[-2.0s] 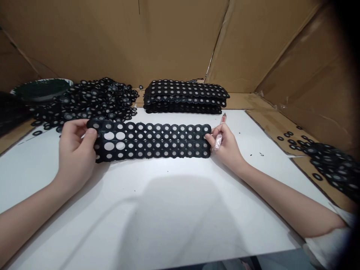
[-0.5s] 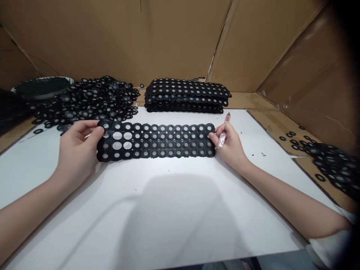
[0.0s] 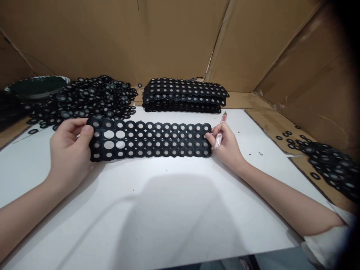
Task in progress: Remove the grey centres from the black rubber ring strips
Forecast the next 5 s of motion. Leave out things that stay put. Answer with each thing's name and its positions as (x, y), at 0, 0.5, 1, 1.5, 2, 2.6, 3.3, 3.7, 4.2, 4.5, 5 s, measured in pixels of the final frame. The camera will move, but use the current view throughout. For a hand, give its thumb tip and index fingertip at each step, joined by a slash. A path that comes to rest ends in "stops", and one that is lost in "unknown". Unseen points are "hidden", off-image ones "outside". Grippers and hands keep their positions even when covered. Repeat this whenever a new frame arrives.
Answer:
black rubber ring strip: (151, 140) (150, 140) (152, 143) (151, 140) (149, 141) (150, 141) (150, 142) (150, 142) (151, 142) (151, 144) (158, 150)
right hand: (208, 136)/(216, 136) (207, 137)/(215, 137) (206, 137)/(214, 138) (208, 137)/(215, 137) (209, 137)/(218, 137) (210, 136)/(217, 137) (210, 136)/(217, 137) (210, 137)/(216, 137) (210, 138)/(216, 138) (210, 140)/(215, 138) (213, 144)/(211, 141)

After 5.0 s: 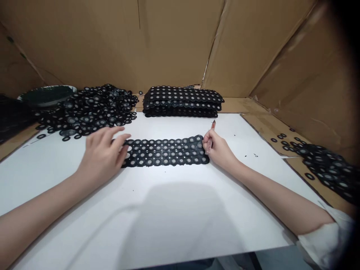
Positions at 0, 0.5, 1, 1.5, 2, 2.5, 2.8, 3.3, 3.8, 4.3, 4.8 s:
clear pink craft knife: (211, 137) (209, 138) (192, 156) (180, 156) (189, 155) (168, 137) (201, 121) (318, 142) (280, 127) (206, 135) (205, 138)
small black rubber ring: hidden hidden (165, 141) (165, 141) (165, 141) (162, 143) (189, 120) hidden hidden hidden hidden
left hand: (127, 147)/(130, 137) (163, 146)/(164, 141) (164, 140)/(164, 140) (164, 142)/(165, 144) (164, 147)/(164, 144) (164, 146)/(165, 145) (166, 148)/(165, 147) (161, 145)/(165, 142) (162, 145)/(166, 141) (180, 169)/(177, 155) (178, 160)/(174, 163)
right hand: (209, 146)/(207, 143) (194, 154)/(201, 148) (187, 159)/(178, 158) (180, 155)/(176, 160) (185, 155)/(185, 165) (166, 148)/(164, 145) (193, 120)/(189, 122) (310, 136)/(314, 145) (267, 121)/(261, 118) (194, 140)/(194, 150) (195, 141)/(193, 148)

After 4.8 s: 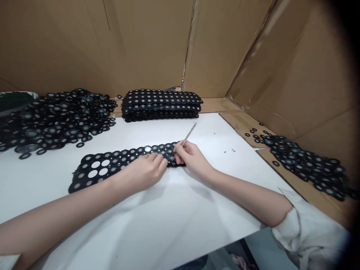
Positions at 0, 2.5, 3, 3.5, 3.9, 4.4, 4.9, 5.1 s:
clear pink craft knife: (185, 141) hidden hidden (225, 126) (102, 162) (107, 161) (109, 158) (109, 158)
left hand: (161, 166)/(157, 169) (176, 215)/(172, 214) (174, 224)/(173, 220) (65, 161)/(87, 156) (71, 165)/(83, 163) (78, 160)/(86, 157) (78, 159)/(82, 164) (77, 160)/(80, 166)

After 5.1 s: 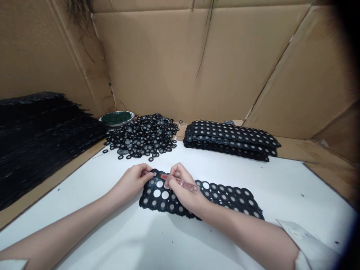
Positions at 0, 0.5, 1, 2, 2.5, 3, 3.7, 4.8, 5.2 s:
clear pink craft knife: (179, 182) (174, 186) (180, 183) (182, 183) (175, 191) (185, 182) (177, 196) (185, 199) (185, 208)
left hand: (155, 173)/(154, 178) (156, 174)/(156, 180) (157, 176)/(156, 173) (155, 186)/(155, 166) (155, 187)/(154, 171) (153, 183)/(154, 171) (153, 190)/(154, 172) (158, 192)/(155, 182) (162, 193)/(158, 181)
right hand: (171, 179)/(172, 178) (166, 179)/(166, 178) (171, 182)/(171, 180) (171, 183)/(170, 183) (166, 188)/(163, 189) (172, 175)/(169, 180) (166, 194)/(161, 196) (173, 196)/(169, 199) (170, 197)/(165, 202)

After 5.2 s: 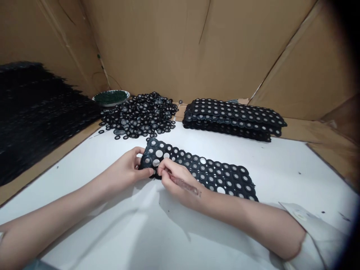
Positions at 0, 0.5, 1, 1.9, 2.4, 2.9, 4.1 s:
clear pink craft knife: (180, 183) (183, 169) (186, 168) (186, 169) (186, 175) (190, 167) (187, 166)
right hand: (166, 173)/(161, 178) (167, 167)/(165, 170) (169, 165)/(169, 170) (171, 167)/(168, 171) (170, 172)/(167, 175) (174, 162)/(172, 166) (170, 164)/(169, 168)

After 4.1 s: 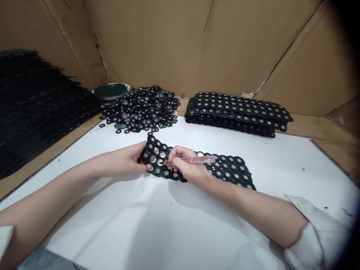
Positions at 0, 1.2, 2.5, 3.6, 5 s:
black rubber ring strip: (193, 164) (189, 168) (189, 167) (186, 165) (188, 163)
clear pink craft knife: (188, 160) (175, 158) (185, 158) (187, 160) (174, 175)
left hand: (153, 168)/(160, 157) (155, 148)/(156, 155) (158, 155)/(158, 149) (153, 149)/(156, 139) (149, 161)/(154, 141)
right hand: (172, 158)/(171, 162) (170, 156)/(169, 154) (176, 154)/(175, 153) (174, 158)/(178, 156) (167, 171)/(165, 170)

